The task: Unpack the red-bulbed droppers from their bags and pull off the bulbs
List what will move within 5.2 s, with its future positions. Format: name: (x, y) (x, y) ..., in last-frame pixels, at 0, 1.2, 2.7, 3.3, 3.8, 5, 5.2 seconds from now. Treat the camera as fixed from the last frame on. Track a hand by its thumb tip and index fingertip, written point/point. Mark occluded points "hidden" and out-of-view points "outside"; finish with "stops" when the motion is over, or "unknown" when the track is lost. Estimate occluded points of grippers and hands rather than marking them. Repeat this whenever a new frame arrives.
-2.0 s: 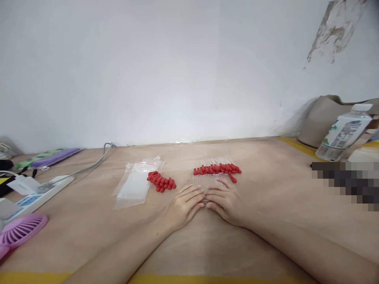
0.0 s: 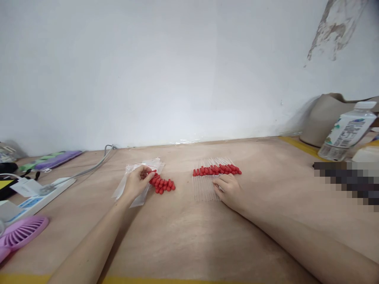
red dropper bulb: (194, 173) (195, 171) hidden (201, 206) (179, 185) (146, 173) (145, 173)
clear glass dropper tube: hidden (196, 164) (206, 201) (206, 205) (215, 179) (214, 189) (214, 190)
left hand: (155, 172)/(152, 172) (195, 174)/(190, 175) (201, 205)/(206, 198) (202, 208)/(206, 202) (178, 187)/(181, 182) (147, 170)/(148, 168) (145, 170)/(147, 169)
right hand: (216, 183)/(213, 186) (220, 193)/(220, 192) (211, 203)/(205, 200) (210, 207)/(206, 206) (223, 184)/(217, 179) (206, 199)/(209, 191) (209, 196)/(211, 191)

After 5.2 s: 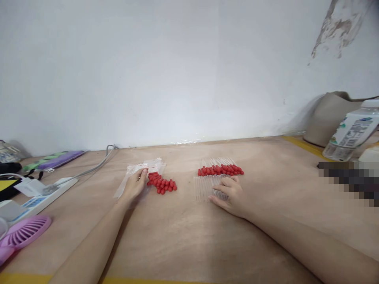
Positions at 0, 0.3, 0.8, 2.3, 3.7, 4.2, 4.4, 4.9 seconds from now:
red dropper bulb: (200, 173) (200, 173) hidden hidden (148, 192) (151, 188) (150, 187) (153, 191)
clear glass dropper tube: hidden hidden hidden (207, 204) (211, 186) (210, 188) hidden hidden
left hand: (147, 170)/(148, 169) (171, 172)/(171, 173) unknown
right hand: (211, 197)/(213, 192) (218, 195)/(218, 193) (221, 194)/(221, 193) (211, 208)/(203, 203) (212, 183)/(213, 189) (205, 191)/(211, 190) (201, 195)/(210, 190) (211, 184)/(212, 185)

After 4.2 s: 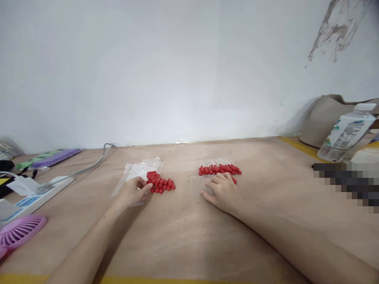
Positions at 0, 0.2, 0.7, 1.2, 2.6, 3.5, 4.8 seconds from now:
red dropper bulb: hidden hidden hidden (215, 171) (206, 198) (204, 208) (244, 173)
clear glass dropper tube: hidden hidden hidden (213, 162) (196, 198) (198, 207) (181, 181)
left hand: (153, 183)/(146, 188) (152, 180)/(146, 184) (192, 202)/(194, 189) (192, 202)/(194, 188) (192, 201)/(195, 196) (196, 210)/(198, 208) (174, 187)/(182, 180)
right hand: (203, 190)/(209, 190) (199, 195)/(208, 190) (210, 184)/(210, 185) (214, 173)/(213, 170) (215, 197)/(208, 195) (206, 207)/(202, 205) (241, 175)/(242, 173)

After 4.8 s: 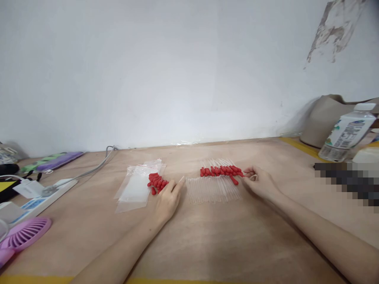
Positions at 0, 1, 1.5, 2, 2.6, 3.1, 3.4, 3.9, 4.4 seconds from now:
red dropper bulb: (245, 174) (241, 180) stops
clear glass dropper tube: (183, 182) (187, 189) (188, 189) hidden hidden hidden hidden hidden hidden
red dropper bulb: hidden (239, 169) (237, 169) (223, 177) (205, 202) (208, 207) (209, 208) (210, 209) (212, 210)
clear glass dropper tube: hidden hidden (232, 162) (209, 175) (200, 201) (202, 207) (202, 208) stops
left hand: (176, 189)/(184, 181) (188, 195)/(192, 190) (188, 194)/(191, 186) (188, 195)/(192, 182) (201, 204)/(203, 200) (200, 210)/(202, 207) stops
right hand: (243, 176)/(243, 174) (239, 174)/(240, 176) (237, 170)/(234, 169) (231, 180)/(225, 178) (207, 207)/(204, 199) (210, 209)/(206, 209) (211, 210)/(207, 209) (215, 210)/(210, 209) (209, 216)/(208, 209)

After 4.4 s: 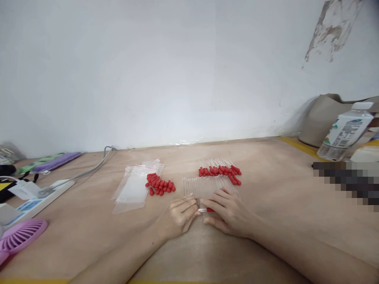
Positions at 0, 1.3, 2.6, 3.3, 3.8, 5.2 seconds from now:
red dropper bulb: (210, 210) (245, 175) (242, 176) (244, 178) stops
clear glass dropper tube: (201, 211) (180, 184) (184, 187) hidden hidden hidden
red dropper bulb: hidden hidden (237, 169) (218, 189) (213, 197) (214, 196)
clear glass dropper tube: hidden hidden hidden (201, 186) (202, 197) (204, 197)
left hand: (198, 212)/(202, 210) (175, 189)/(180, 187) (188, 199)/(192, 194) (188, 195)/(195, 182) (201, 199)/(203, 195) (195, 198)/(198, 196)
right hand: (207, 216)/(206, 209) (247, 179)/(248, 176) (236, 169)/(236, 168) (224, 192)/(218, 187) (211, 203)/(208, 194) (221, 196)/(215, 195)

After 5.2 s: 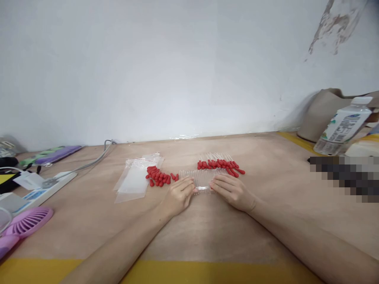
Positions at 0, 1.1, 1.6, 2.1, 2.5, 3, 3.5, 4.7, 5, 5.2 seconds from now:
red dropper bulb: (211, 187) (246, 165) (239, 170) (238, 171) hidden hidden hidden hidden hidden hidden
clear glass dropper tube: (201, 189) (180, 182) (180, 182) (179, 182) hidden hidden hidden hidden hidden hidden
red dropper bulb: hidden hidden hidden hidden (237, 164) (239, 161) (217, 184) (207, 193) (210, 194) (211, 194)
clear glass dropper tube: hidden hidden hidden hidden hidden (233, 155) (202, 182) (202, 193) stops
left hand: (193, 189)/(196, 188) (187, 185)/(187, 179) (181, 182)/(182, 177) (173, 181)/(178, 173) (176, 182)/(181, 175) (177, 183)/(183, 177) (192, 186)/(195, 175) (201, 194)/(203, 194) (200, 196)/(202, 195) (197, 196)/(200, 194)
right hand: (218, 187)/(212, 186) (242, 166)/(243, 165) (237, 170)/(241, 173) (238, 167)/(240, 170) (238, 163)/(241, 167) (235, 159)/(238, 163) (219, 184)/(217, 181) (209, 193)/(206, 193) (212, 194)/(208, 194) (216, 194)/(211, 195)

